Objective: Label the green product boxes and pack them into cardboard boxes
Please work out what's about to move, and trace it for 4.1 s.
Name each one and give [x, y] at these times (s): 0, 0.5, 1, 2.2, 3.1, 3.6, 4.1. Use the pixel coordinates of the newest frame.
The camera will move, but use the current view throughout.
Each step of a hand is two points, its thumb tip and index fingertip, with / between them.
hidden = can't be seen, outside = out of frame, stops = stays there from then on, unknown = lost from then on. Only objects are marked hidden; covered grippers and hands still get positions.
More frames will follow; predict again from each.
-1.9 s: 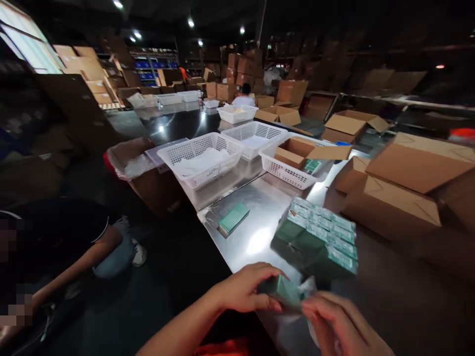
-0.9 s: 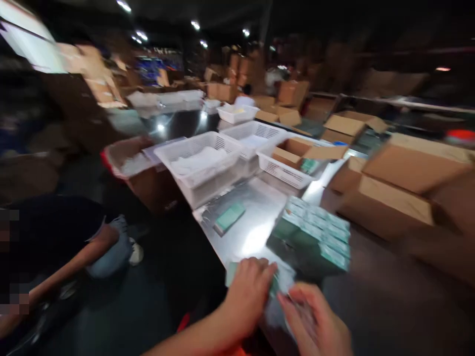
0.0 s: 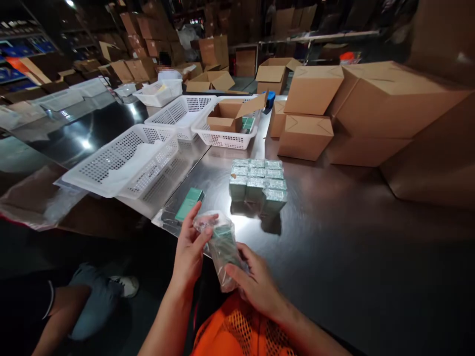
green product box: [225, 255] [238, 243] [236, 243] [234, 244] [203, 214] [201, 205] [192, 204]
clear plastic wrapper: [218, 242] [231, 240] [233, 241] [237, 247] [160, 273] hidden hidden
left hand: [208, 225]/[199, 204] [228, 255]/[219, 206] [212, 234]/[237, 234] [233, 260]/[228, 221] [146, 275]/[149, 280] [195, 225]/[195, 206] [184, 219]/[187, 204]
right hand: [228, 263]/[226, 248] [237, 252]/[239, 239] [237, 250]/[241, 228] [243, 257]/[243, 230] [208, 204]/[219, 197] [203, 224]/[200, 214] [216, 203]/[211, 187]

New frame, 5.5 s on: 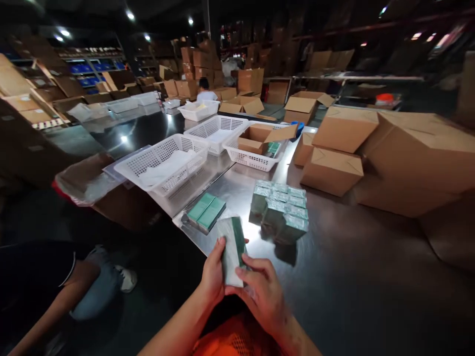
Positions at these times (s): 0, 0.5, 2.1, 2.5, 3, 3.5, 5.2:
green product box: [232, 251] [249, 265] [241, 228] [219, 224] [219, 217] [221, 217] [224, 216]
clear plastic wrapper: [231, 253] [247, 265] [216, 278] hidden hidden hidden hidden
left hand: [225, 234]/[238, 236] [238, 249]/[242, 243] [215, 268]/[216, 286] [178, 243]/[181, 234] [198, 222]/[199, 209] [198, 221]/[199, 208] [162, 173]/[154, 164]
right hand: [235, 288]/[235, 268] [242, 300]/[248, 275] [247, 222]/[243, 223] [218, 232]/[230, 209] [212, 232]/[222, 213] [213, 233]/[224, 213] [227, 283]/[217, 271]

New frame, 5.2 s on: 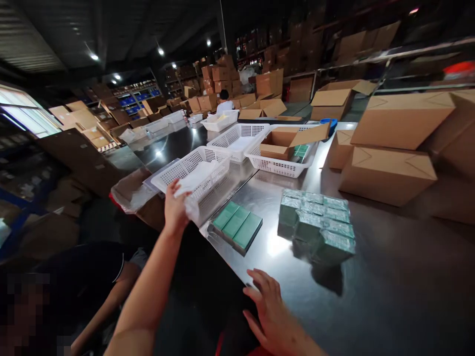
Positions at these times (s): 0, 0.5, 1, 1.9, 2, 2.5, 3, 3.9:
green product box: hidden hidden hidden [295, 251] [276, 273] [275, 296] [283, 319] [289, 286]
right hand: [256, 308]/[244, 293] [245, 312]/[242, 292] [247, 305]/[244, 293] [300, 268]/[306, 249] [281, 296]/[299, 266] [267, 339]/[278, 315] outside/[292, 313] [309, 273]/[302, 278]

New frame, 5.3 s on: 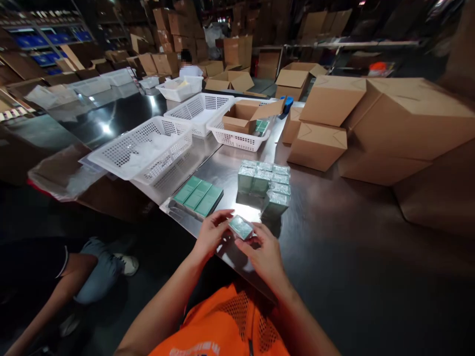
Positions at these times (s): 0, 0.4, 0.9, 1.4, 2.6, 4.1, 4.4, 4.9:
green product box: [240, 229] [240, 224] [240, 221] [237, 220] [219, 206] stops
left hand: [233, 219]/[234, 213] [236, 227]/[236, 215] [245, 231]/[237, 212] [239, 233]/[235, 224] [199, 248]/[202, 245] [223, 232]/[231, 230] [236, 252]/[239, 236] [214, 231]/[226, 223]
right hand: [237, 237]/[243, 221] [248, 238]/[246, 223] [248, 242]/[247, 225] [246, 228]/[256, 211] [208, 228]/[217, 204] [218, 286]/[236, 239] [231, 282]/[250, 261] [217, 291]/[237, 243]

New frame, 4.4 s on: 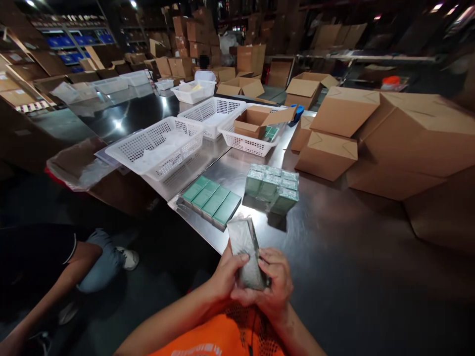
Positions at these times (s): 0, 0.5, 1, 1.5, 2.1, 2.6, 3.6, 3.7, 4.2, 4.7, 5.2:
green product box: [246, 254] [238, 258] [238, 253] [256, 242] [252, 237] [253, 238] [252, 238] [251, 238] [259, 244] [261, 238] [239, 227]
clear plastic wrapper: [246, 254] [238, 258] [240, 253] [255, 241] [252, 237] [252, 240] [252, 238] [253, 240] [257, 247] [248, 246] [221, 256]
left hand: [245, 252]/[246, 237] [224, 229]/[235, 224] [230, 249]/[244, 242] [255, 249]/[253, 237] [254, 236]/[243, 236] [241, 246]/[245, 228] [241, 228]/[240, 229] [240, 234]/[241, 219] [245, 254]/[250, 238] [253, 256]/[253, 233] [204, 270]/[214, 285]
right hand: [238, 281]/[259, 261] [224, 288]/[248, 242] [254, 287]/[256, 239] [267, 245]/[261, 240] [258, 239]/[264, 232] [271, 244]/[260, 242] [269, 234]/[260, 228] [271, 239]/[268, 226] [257, 250]/[262, 234] [266, 235]/[270, 218] [251, 205]/[254, 205]

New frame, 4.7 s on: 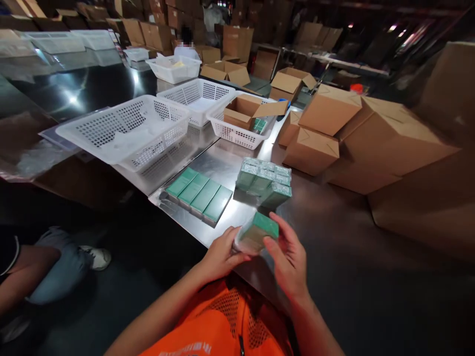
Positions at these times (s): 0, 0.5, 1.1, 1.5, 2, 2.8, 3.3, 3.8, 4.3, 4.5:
green product box: [258, 233] [233, 222] [233, 209] stops
green product box: hidden [277, 193] [277, 193] [277, 193] [278, 205] [256, 237] [257, 247] [263, 250] [255, 251] [251, 254]
clear plastic wrapper: [245, 243] [218, 257] hidden hidden hidden hidden hidden hidden hidden hidden
left hand: [248, 252]/[247, 227] [201, 275]/[212, 288] [207, 255]/[204, 242] [209, 256]/[214, 247] [218, 258]/[222, 263] [256, 246]/[256, 220] [248, 250]/[257, 256] [255, 261]/[251, 261] [237, 257]/[242, 255] [236, 260]/[242, 259]
right hand: [265, 232]/[268, 214] [247, 200]/[248, 199] [219, 227]/[234, 200] [214, 221]/[230, 200] [280, 206]/[278, 200] [277, 254]/[277, 256] [284, 261]/[279, 268] [278, 266]/[286, 265] [265, 265]/[261, 263] [253, 280]/[257, 261]

